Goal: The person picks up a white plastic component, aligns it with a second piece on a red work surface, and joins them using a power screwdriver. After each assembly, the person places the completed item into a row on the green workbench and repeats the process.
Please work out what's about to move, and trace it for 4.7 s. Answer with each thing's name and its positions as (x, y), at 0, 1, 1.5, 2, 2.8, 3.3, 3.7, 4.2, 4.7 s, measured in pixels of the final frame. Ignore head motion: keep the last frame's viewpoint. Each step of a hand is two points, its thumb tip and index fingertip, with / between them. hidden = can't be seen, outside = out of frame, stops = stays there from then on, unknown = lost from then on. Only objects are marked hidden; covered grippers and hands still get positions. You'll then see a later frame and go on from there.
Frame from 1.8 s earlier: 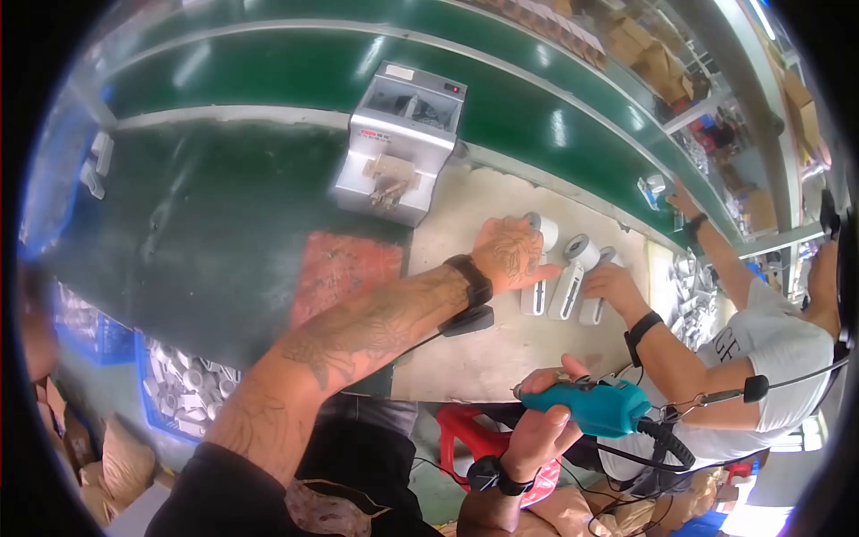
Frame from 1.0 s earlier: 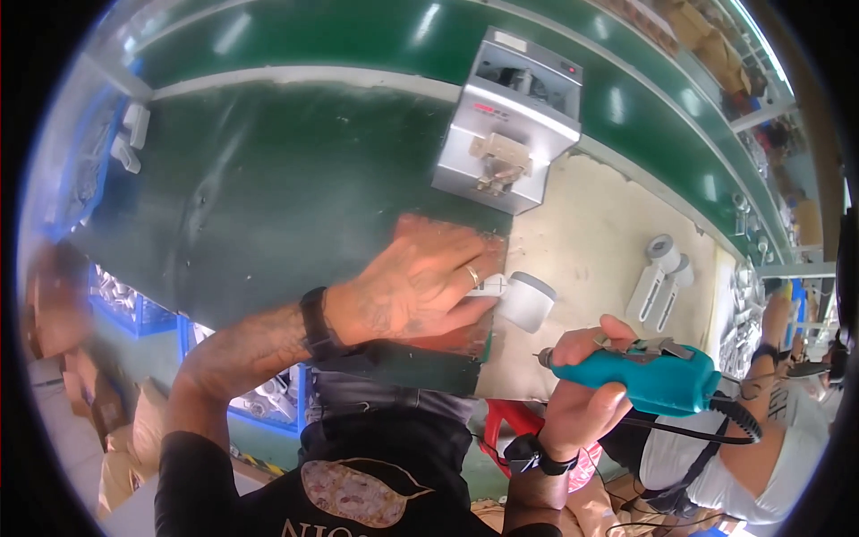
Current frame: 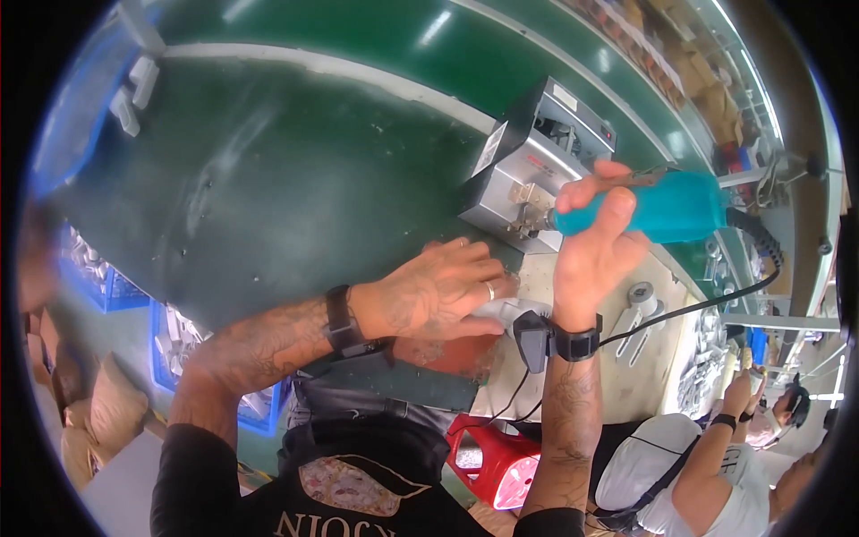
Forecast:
teal power screwdriver: (642, 209) (633, 316) (624, 306) (639, 224) (627, 348) (592, 332) (605, 333) (617, 385) (605, 381)
white plastic handheld fan body: (494, 310) (499, 312) (502, 311) (494, 310) (494, 307) (488, 303) (486, 324) (327, 196) (300, 182)
left hand: (494, 325)/(510, 292) (492, 330)/(508, 296) (493, 327)/(502, 293) (489, 325)/(506, 291) (490, 316)/(499, 293) (475, 319)/(503, 292) (476, 331)/(505, 313) (299, 219)/(303, 192) (274, 201)/(275, 179)
right hand: (628, 192)/(603, 167) (623, 315)/(596, 265) (604, 301)/(583, 283) (626, 202)/(604, 180) (620, 352)/(592, 295) (540, 322)/(536, 313) (576, 339)/(565, 308) (599, 394)/(586, 352) (576, 384)/(574, 347)

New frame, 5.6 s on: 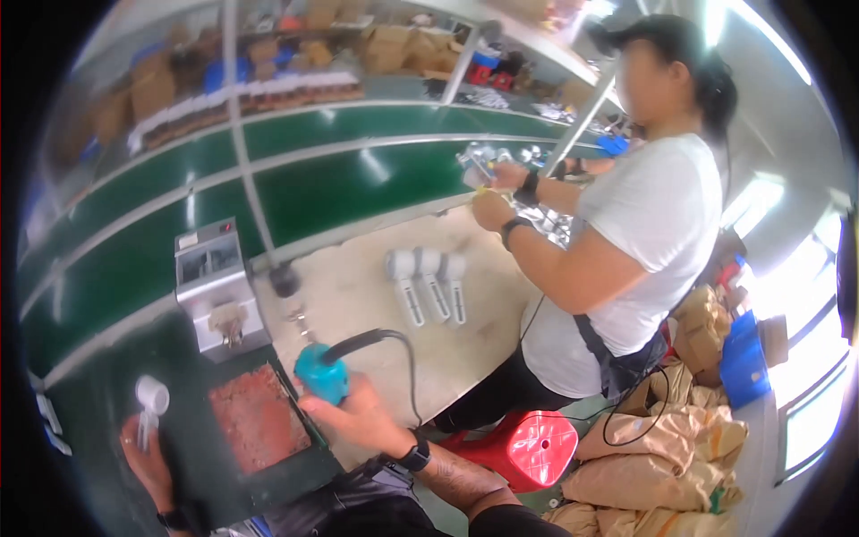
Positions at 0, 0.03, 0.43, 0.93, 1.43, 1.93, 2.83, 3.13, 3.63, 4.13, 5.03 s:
teal power screwdriver: (322, 375) (321, 375) (316, 388) (295, 386) (281, 370) (289, 373) (400, 288) (380, 296) (363, 301) (352, 304) (459, 335)
white plastic handheld fan body: (149, 409) (149, 409) (146, 395) (146, 390) (145, 384) (144, 378) (158, 425) (163, 449) (158, 438) (158, 435) (150, 413)
left hand: (146, 434)/(136, 421) (146, 434)/(136, 421) (140, 419)/(132, 406) (107, 405)/(116, 386) (130, 472)/(126, 427) (117, 425)/(127, 414) (134, 456)/(139, 448) (142, 465)/(144, 467) (130, 458)/(139, 457) (128, 463)/(137, 458) (410, 280)/(383, 283)
right hand: (302, 403)/(305, 373) (303, 402)/(305, 371) (304, 422)/(303, 400) (295, 425)/(294, 395) (281, 408)/(286, 382) (290, 406)/(289, 365) (379, 283)/(394, 263) (355, 299)/(383, 273) (336, 314)/(361, 279) (326, 308)/(337, 283) (437, 341)/(439, 311)

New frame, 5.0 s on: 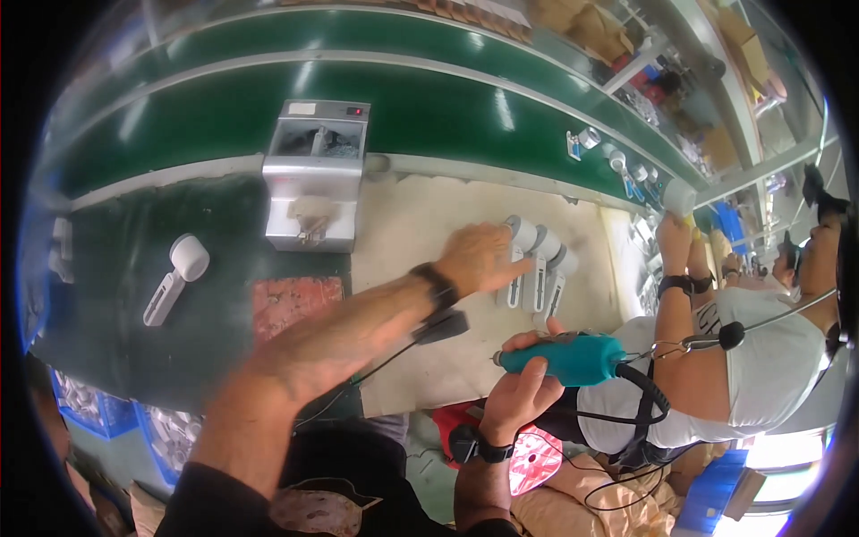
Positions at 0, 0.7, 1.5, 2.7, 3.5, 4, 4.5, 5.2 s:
teal power screwdriver: (564, 360) (508, 360) (373, 311) (360, 315) (348, 161) (384, 256) (378, 261) (357, 168)
white plastic handheld fan body: (517, 256) (400, 319) (343, 335) (338, 333) (341, 314) (345, 313) (340, 317) (339, 310)
left hand: (533, 266)/(500, 251) (380, 345)/(373, 317) (331, 342)/(325, 315) (333, 344)/(319, 322) (334, 334)/(334, 294) (331, 330)/(331, 292) (331, 331)/(329, 293) (329, 329)/(326, 296)
right hand: (544, 358)/(554, 322) (476, 360)/(493, 317) (361, 330)/(351, 266) (334, 337)/(333, 269) (315, 162)/(316, 158) (348, 260)/(358, 225) (339, 268)/(349, 247) (327, 168)/(333, 162)

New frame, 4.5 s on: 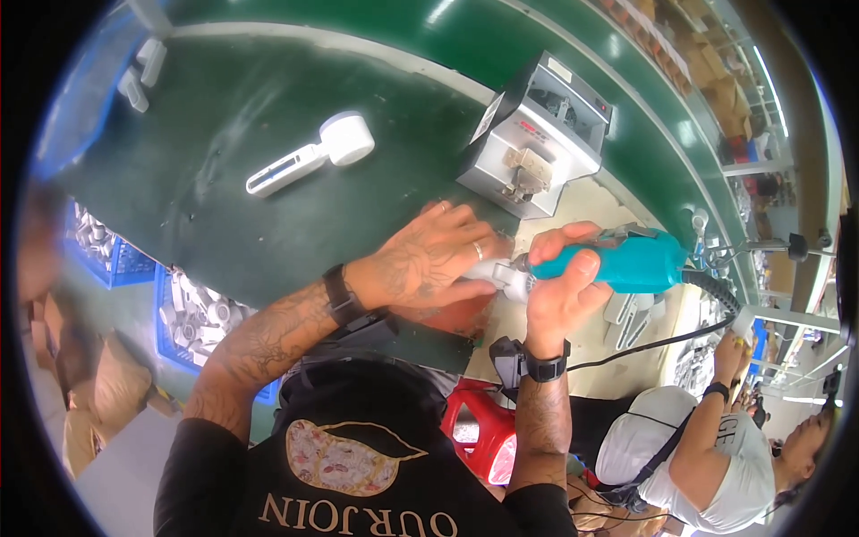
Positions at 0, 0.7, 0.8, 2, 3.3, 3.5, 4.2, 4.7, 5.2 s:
teal power screwdriver: (612, 263) (631, 176) (629, 171) (601, 295) (601, 393) (603, 398) (599, 382) (666, 268) (612, 170)
white plastic handheld fan body: (491, 274) (493, 266) (494, 266) (490, 269) (294, 151) stops
white plastic handheld fan body: (632, 281) (632, 281) (632, 281) (632, 281) (632, 281) (632, 281) (589, 279) (504, 288) (489, 267)
left hand: (487, 286)/(503, 250) (487, 284)/(497, 251) (486, 282)/(498, 249) (483, 278)/(499, 250) (511, 242)/(522, 235) (622, 300)/(611, 280) (584, 288)/(583, 266) (489, 291)/(508, 263) (489, 286)/(503, 252)
right hand: (591, 256)/(569, 227) (620, 164)/(592, 146) (615, 155)/(590, 139) (579, 293)/(561, 261) (585, 408)/(571, 352) (587, 415)/(575, 357) (584, 386)/(579, 345) (666, 261)/(628, 205) (595, 153)/(573, 141)

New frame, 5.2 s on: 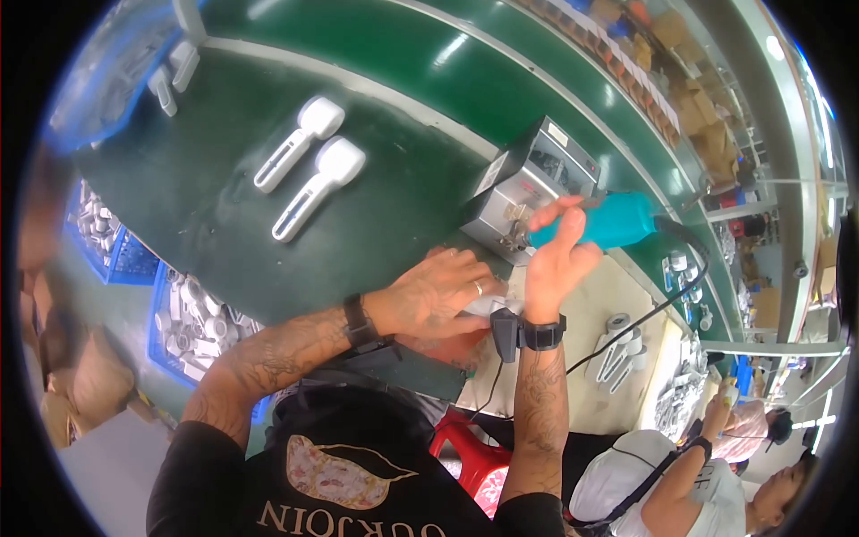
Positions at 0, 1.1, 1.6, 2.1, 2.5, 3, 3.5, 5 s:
teal power screwdriver: (596, 224) (593, 297) (588, 292) (600, 224) (612, 298) (593, 324) (585, 318) (583, 419)
white plastic handheld fan body: (485, 306) (490, 306) (489, 306) (482, 303) (492, 307) (487, 305) (489, 303) (346, 194)
left hand: (484, 323)/(497, 293) (485, 317)/(495, 292) (487, 319)/(495, 293) (483, 317)/(496, 290) (481, 311)/(496, 290) (479, 310)/(496, 290) (482, 309)/(496, 287) (611, 353)/(601, 332)
right hand: (582, 211)/(564, 199) (579, 290)/(562, 271) (576, 279)/(553, 270) (586, 205)/(567, 194) (597, 280)/(576, 255) (576, 320)/(563, 289) (567, 315)/(550, 299) (559, 415)/(566, 385)

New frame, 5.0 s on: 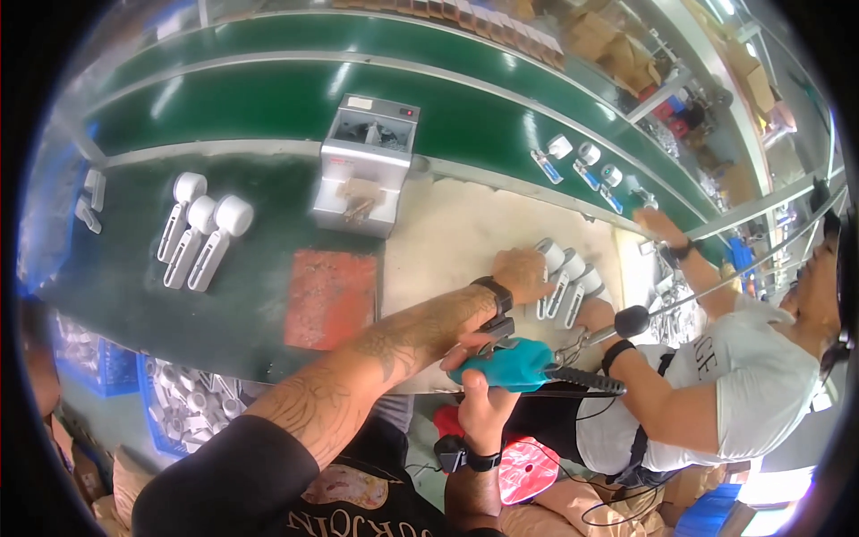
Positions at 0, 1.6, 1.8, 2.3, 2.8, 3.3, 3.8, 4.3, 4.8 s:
teal power screwdriver: (503, 367) (410, 172) (429, 226) (429, 237) (423, 232) (405, 153) (424, 246) (426, 267) (429, 265)
white plastic handheld fan body: (529, 274) (295, 279) (296, 278) (298, 279) (296, 278) (281, 281) (285, 280) (297, 281) (307, 291)
left hand: (553, 286)/(535, 270) (368, 301)/(371, 270) (369, 302)/(370, 270) (367, 302)/(370, 272) (367, 300)/(369, 271) (359, 298)/(368, 268) (358, 296)/(366, 264) (360, 298)/(370, 269) (360, 302)/(370, 275)
right hand: (463, 370)/(470, 335) (379, 165)/(377, 168) (400, 221)/(400, 208) (400, 232)/(400, 228) (399, 225)/(394, 227) (376, 142)/(374, 148) (397, 241)/(395, 226) (397, 263)/(399, 254) (401, 267)/(399, 262)

